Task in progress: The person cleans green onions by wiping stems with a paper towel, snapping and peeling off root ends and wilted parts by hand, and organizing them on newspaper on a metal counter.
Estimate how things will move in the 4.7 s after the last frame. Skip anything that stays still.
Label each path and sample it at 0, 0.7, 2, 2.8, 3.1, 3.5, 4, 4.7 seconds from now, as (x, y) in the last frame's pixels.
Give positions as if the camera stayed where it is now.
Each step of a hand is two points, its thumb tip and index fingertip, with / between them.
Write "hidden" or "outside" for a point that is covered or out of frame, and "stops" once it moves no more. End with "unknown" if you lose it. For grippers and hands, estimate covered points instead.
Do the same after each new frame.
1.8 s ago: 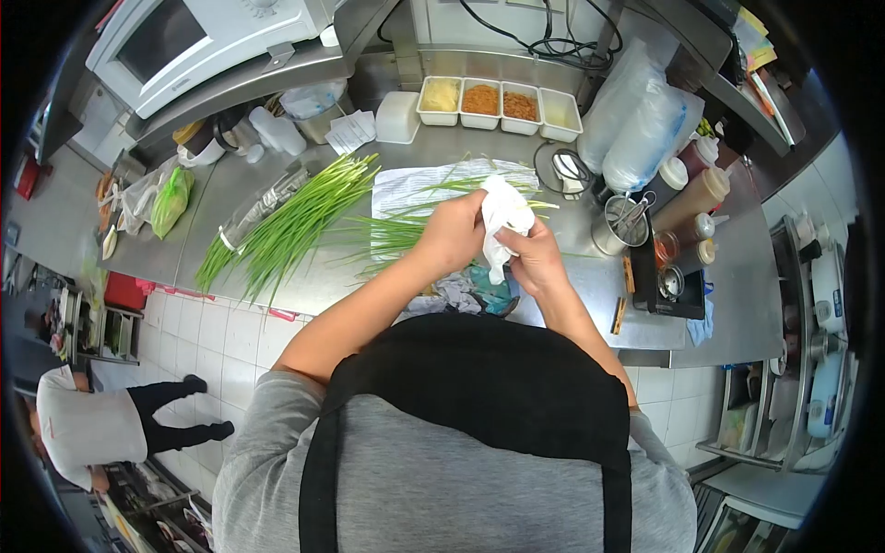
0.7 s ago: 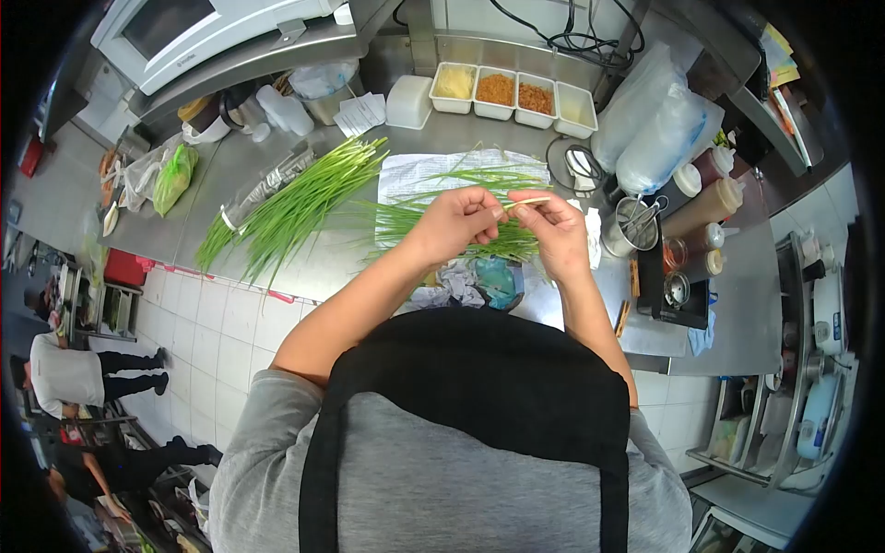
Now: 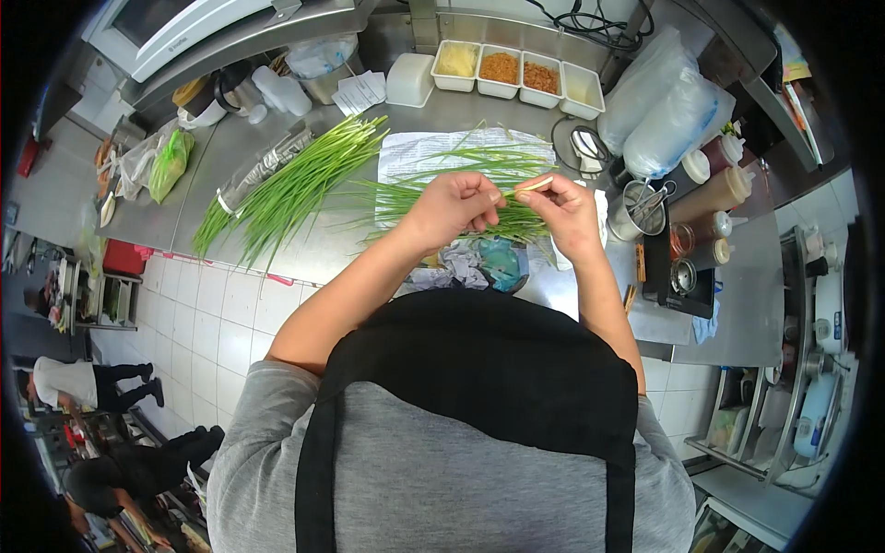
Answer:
green onion stalk: (473, 207) (453, 188) (458, 194) (466, 201) (456, 202) (430, 219) (307, 158) hidden
left hand: (497, 196)/(499, 204) (467, 180)/(470, 181) (475, 187)/(473, 189) (485, 193)/(487, 201) (479, 193)/(482, 210) (444, 219)/(441, 231) (332, 134)/(327, 128) (453, 129)/(459, 105)
right hand: (521, 196)/(520, 190) (535, 176)/(536, 169) (491, 187)/(491, 184) (524, 174)/(530, 169) (515, 181)/(516, 168) (496, 205)/(495, 198) (553, 145)/(556, 139) (563, 159)/(563, 153)

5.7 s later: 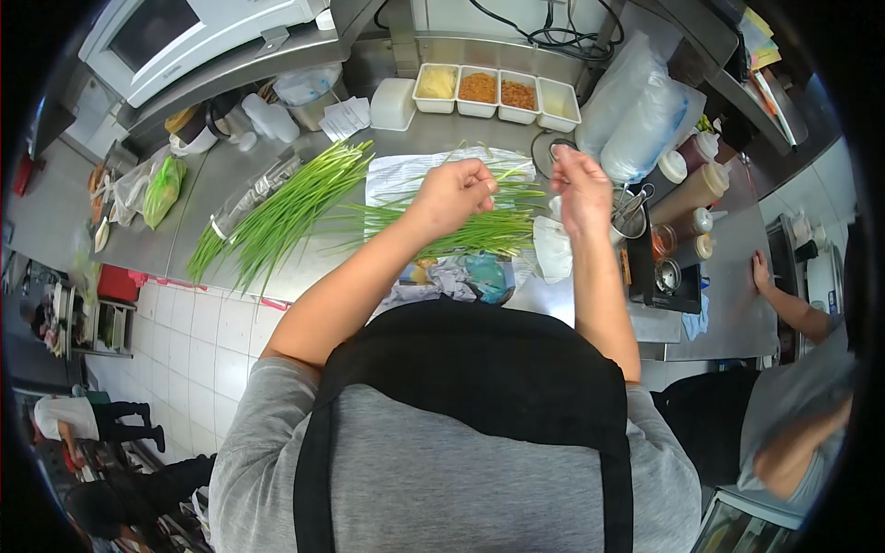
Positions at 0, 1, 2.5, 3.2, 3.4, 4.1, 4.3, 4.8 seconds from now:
green onion stalk: (467, 187) (333, 175) hidden hidden hidden hidden hidden hidden
green onion stalk: hidden hidden (499, 150) (331, 153) (285, 184) hidden hidden hidden
green onion stalk: hidden hidden hidden hidden hidden (503, 134) (408, 104) hidden
left hand: (494, 185)/(490, 191) (343, 162)/(343, 164) (522, 135)/(523, 134) (352, 146)/(344, 143) (307, 176)/(300, 166) (525, 130)/(529, 128) (427, 104)/(432, 103) (361, 156)/(358, 127)
right hand: (562, 150)/(556, 154) (504, 164)/(503, 157) (539, 118)/(551, 102) (535, 180)/(535, 176) (541, 193)/(538, 189) (571, 105)/(570, 98) (536, 155)/(535, 155) (523, 161)/(520, 153)

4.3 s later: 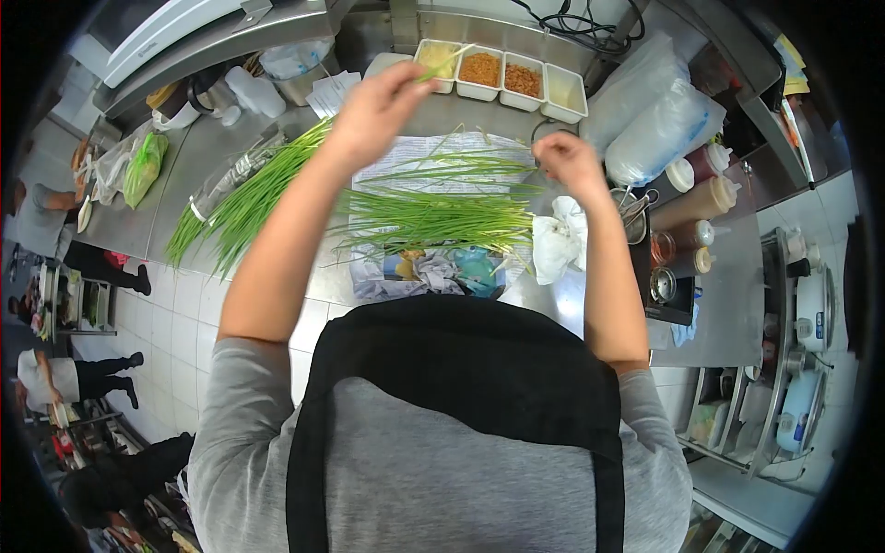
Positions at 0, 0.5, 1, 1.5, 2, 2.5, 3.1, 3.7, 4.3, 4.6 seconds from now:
small bunch of green onions: (463, 166) (457, 160) (483, 180) (473, 168) (459, 172) (461, 178) (449, 197) (435, 187) stops
left hand: (426, 89)/(431, 88) (349, 139)/(347, 106) (530, 136)/(539, 163) (509, 153)/(510, 166) (488, 148)/(496, 165) (488, 161)/(492, 178) (480, 169)/(490, 189) (469, 166)/(473, 172) (471, 175)/(466, 175) (468, 176)/(467, 176)
right hand: (540, 150)/(538, 149) (524, 153)/(522, 144) (546, 134)/(539, 126) (534, 143)/(533, 139) (528, 145)/(534, 135) (521, 162)/(522, 154) (506, 170)/(505, 160) (511, 174)/(517, 168) (499, 167)/(505, 155) (493, 177)/(495, 165)

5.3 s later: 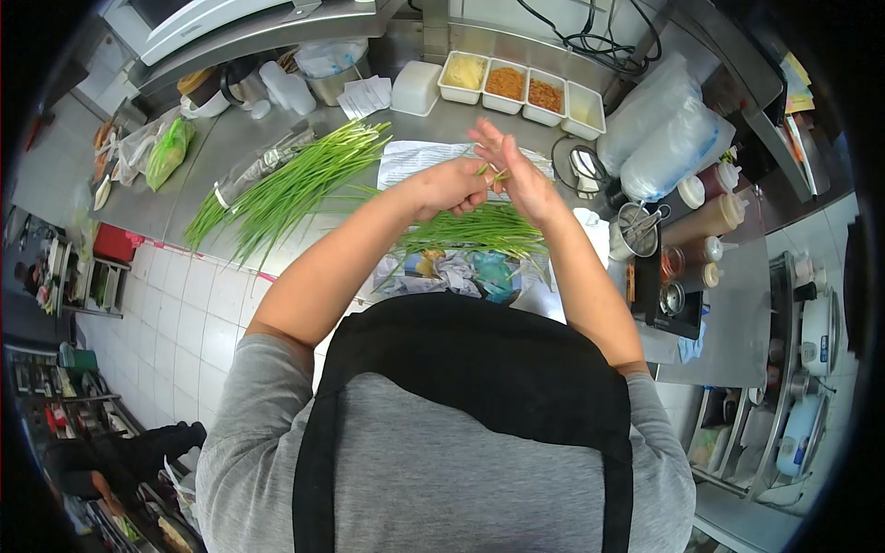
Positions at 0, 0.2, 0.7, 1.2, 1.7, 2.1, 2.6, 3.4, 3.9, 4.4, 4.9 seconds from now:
white paper towel: (589, 238) (589, 238) (589, 238) (589, 238) (589, 238) (589, 238) (589, 238) (589, 238) (589, 238) (593, 253) (577, 190)
small bunch of green onions: (463, 189) (380, 133) hidden hidden hidden hidden hidden hidden hidden hidden hidden
green onion stalk: hidden hidden (483, 181) (506, 143) (466, 162) (378, 126) hidden hidden hidden hidden hidden
green onion stalk: hidden hidden hidden hidden hidden hidden hidden (476, 206) (511, 174) (519, 186) (499, 211)
left hand: (496, 178)/(497, 193) (421, 124)/(421, 125) (335, 150)/(334, 131) (531, 147)/(530, 150) (495, 159)/(495, 171) (403, 121)/(396, 121) (428, 155)/(429, 144) (476, 221)/(480, 203) (537, 165)/(546, 178) (544, 180)/(541, 180) (519, 212)/(517, 207)
right hand: (511, 137)/(479, 128) (560, 132)/(536, 146) (539, 180)/(531, 174) (552, 131)/(552, 116) (574, 133)/(570, 137) (523, 197)/(530, 181) (541, 205)/(544, 193) (547, 223)/(547, 217) (587, 169)/(586, 156) (598, 254)/(604, 244) (586, 185)/(583, 176)

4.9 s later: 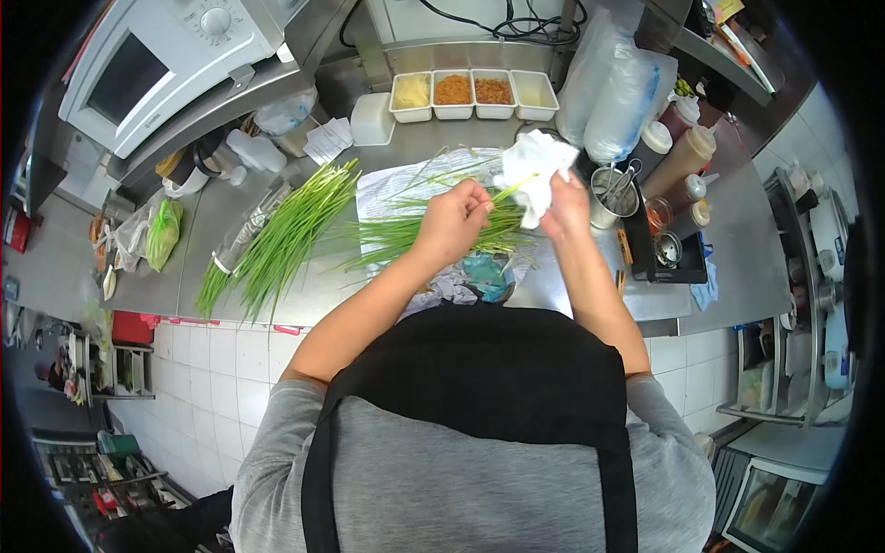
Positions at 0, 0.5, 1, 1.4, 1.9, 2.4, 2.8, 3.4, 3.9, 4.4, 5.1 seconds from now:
white paper towel: (535, 171) (482, 207) (451, 215) (513, 204) (530, 171) (574, 180) (557, 190) (511, 176) (541, 151) (535, 149) (512, 181)
green onion stalk: (467, 213) (439, 198) (419, 139) (202, 173) hidden hidden hidden hidden hidden hidden hidden
pair of green onion stalks: hidden hidden hidden hidden hidden (451, 210) (457, 181) (439, 183) (436, 167) (444, 196) (473, 200)
left hand: (486, 208)/(483, 205) (456, 177)/(451, 161) (336, 67)/(347, 67) (217, 154)/(224, 131) (388, 173)/(389, 166) (470, 221)/(468, 206) (471, 182)/(467, 180) (450, 177)/(450, 181) (451, 161)/(450, 161) (455, 188)/(453, 191) (486, 193)/(489, 197)
right hand: (545, 164)/(541, 156) (478, 198)/(479, 191) (474, 202)/(470, 192) (527, 187)/(519, 182) (562, 164)/(550, 158) (610, 180)/(596, 168) (588, 186)/(579, 179) (535, 158)/(531, 151) (563, 146)/(566, 134) (561, 146)/(563, 132) (558, 169)/(530, 158)

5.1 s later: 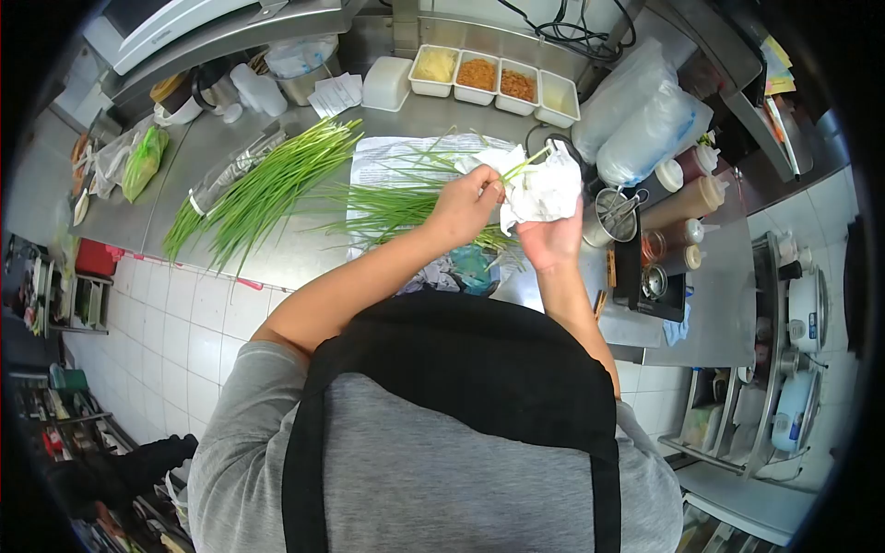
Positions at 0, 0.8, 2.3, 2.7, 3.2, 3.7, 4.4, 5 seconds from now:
white paper towel: (539, 185) (519, 189) (576, 254) (569, 265) (570, 214) (502, 179) (531, 177) (541, 236)
green onion stalk: hidden hidden hidden (440, 167) (461, 161) (483, 175) (475, 192) (484, 197)
left hand: (497, 187)/(498, 191) (494, 192)/(488, 192) (476, 224)/(472, 212) (452, 174)/(450, 167) (476, 156)/(475, 158) (500, 173)/(501, 177) (493, 191)/(491, 201) (504, 194)/(503, 191)
right hand: (575, 181)/(549, 163) (531, 192)/(557, 183) (592, 254)/(600, 238) (580, 271)/(580, 257) (592, 202)/(594, 195) (511, 153)/(514, 148) (545, 155)/(543, 152) (528, 178)/(534, 168)

